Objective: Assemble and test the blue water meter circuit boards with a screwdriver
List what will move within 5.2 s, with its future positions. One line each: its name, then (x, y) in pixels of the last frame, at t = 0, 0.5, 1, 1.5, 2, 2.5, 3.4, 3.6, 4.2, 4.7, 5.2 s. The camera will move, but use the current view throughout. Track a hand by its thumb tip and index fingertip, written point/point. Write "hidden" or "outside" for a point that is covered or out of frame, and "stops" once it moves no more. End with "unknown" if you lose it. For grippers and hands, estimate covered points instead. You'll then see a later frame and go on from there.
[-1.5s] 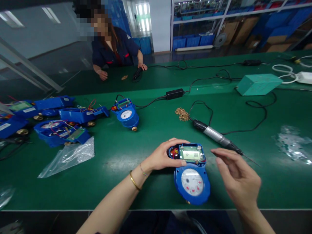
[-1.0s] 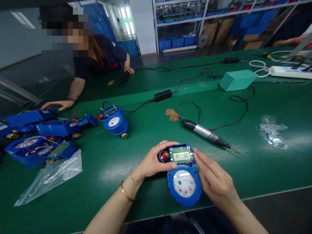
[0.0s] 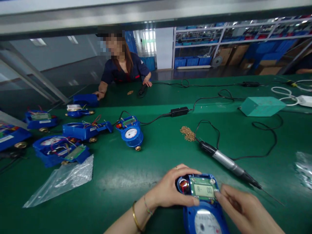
blue water meter with open circuit board: (204, 208) (203, 209) (207, 216) (208, 216) (208, 215) (207, 216) stops
left hand: (206, 212)/(203, 176) (206, 215)/(204, 178) (207, 210)/(206, 176) (206, 209)/(205, 175) (205, 209)/(204, 175) (205, 209)/(204, 175) (206, 211)/(195, 176) (208, 212)/(195, 173) stops
right hand: (217, 195)/(226, 213) (183, 139)/(185, 138) (182, 141)/(183, 136) (194, 140)/(197, 140) (199, 159)/(201, 159) (207, 154)/(208, 154) (188, 183)/(196, 177) (189, 183)/(197, 178) (184, 182)/(202, 175) (186, 181)/(200, 176) (183, 182)/(203, 173)

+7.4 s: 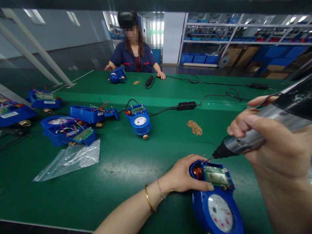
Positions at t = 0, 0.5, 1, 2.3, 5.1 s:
silver and black electric screwdriver: (261, 130) (260, 126) (279, 134) (254, 137) hidden
left hand: (218, 195)/(211, 163) (217, 193)/(211, 165) (216, 194)/(210, 163) (195, 153)/(194, 154) (207, 195)/(202, 167)
right hand: (243, 118)/(255, 107) (228, 127)/(240, 116) (271, 121)/(290, 117) (260, 124)/(268, 117) unknown

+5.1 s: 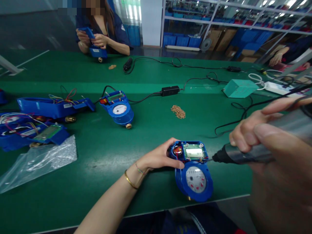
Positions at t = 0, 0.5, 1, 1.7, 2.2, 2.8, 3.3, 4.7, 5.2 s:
silver and black electric screwdriver: hidden (268, 138) (283, 108) (207, 130) stops
left hand: (187, 170)/(184, 147) (186, 170)/(183, 148) (187, 168)/(185, 145) (184, 162)/(175, 143) (183, 153)/(185, 158) (182, 161)/(184, 165) (187, 154)/(187, 150) (182, 158)/(183, 146) (181, 158)/(181, 150)

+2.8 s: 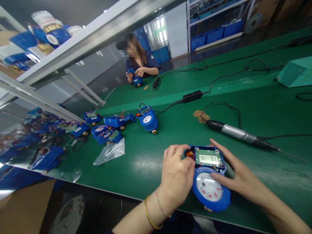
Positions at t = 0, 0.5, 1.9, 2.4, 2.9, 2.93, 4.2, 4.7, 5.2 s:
left hand: (191, 162)/(194, 166) (192, 155)/(194, 152) (193, 160)/(195, 149) (194, 161)/(196, 153) (197, 166)/(203, 149) (198, 167)/(204, 149) (203, 168)/(200, 156) (197, 165)/(204, 150) (195, 165)/(202, 151)
right hand: (210, 170)/(210, 141) (211, 171)/(211, 141) (210, 171)/(211, 142) (212, 171)/(212, 142) (215, 171)/(216, 142) (215, 171)/(216, 142) (222, 168)/(224, 149) (202, 170)/(203, 171) (199, 170)/(203, 173)

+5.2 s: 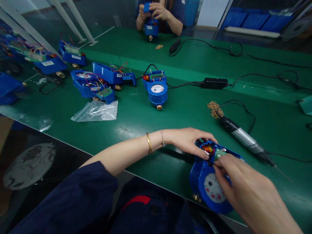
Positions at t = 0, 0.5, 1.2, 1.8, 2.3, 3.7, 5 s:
blue water meter with open circuit board: (213, 177) (215, 178) (214, 182) (216, 182) (216, 180) (220, 183) (222, 182)
left hand: (208, 160)/(219, 148) (210, 161)/(217, 149) (205, 168)/(211, 152) (208, 168)/(212, 151) (208, 169)/(211, 152) (203, 166)/(215, 149) (209, 160)/(219, 153)
right hand: (216, 169)/(216, 170) (222, 173)/(219, 175) (223, 182)/(214, 175) (219, 195)/(217, 182) (220, 191)/(209, 172) (265, 185)/(254, 171) (242, 172)/(244, 157)

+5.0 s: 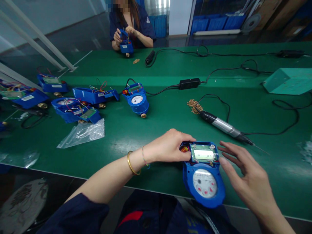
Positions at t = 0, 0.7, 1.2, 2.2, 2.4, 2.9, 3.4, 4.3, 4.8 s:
blue water meter with open circuit board: (204, 173) (204, 174) (205, 176) (205, 178) (205, 178) (205, 179) (205, 179) (206, 177) (207, 178)
left hand: (190, 155)/(199, 146) (189, 148)/(187, 148) (189, 149)/(185, 146) (185, 152)/(187, 151) (187, 154)/(188, 150) (184, 159)/(184, 153) (182, 158)/(183, 153) (186, 188)/(184, 165) (195, 194)/(188, 165)
right hand: (220, 159)/(220, 144) (211, 166)/(214, 143) (213, 169)/(214, 146) (213, 169)/(215, 146) (214, 169)/(216, 146) (212, 170)/(213, 147) stops

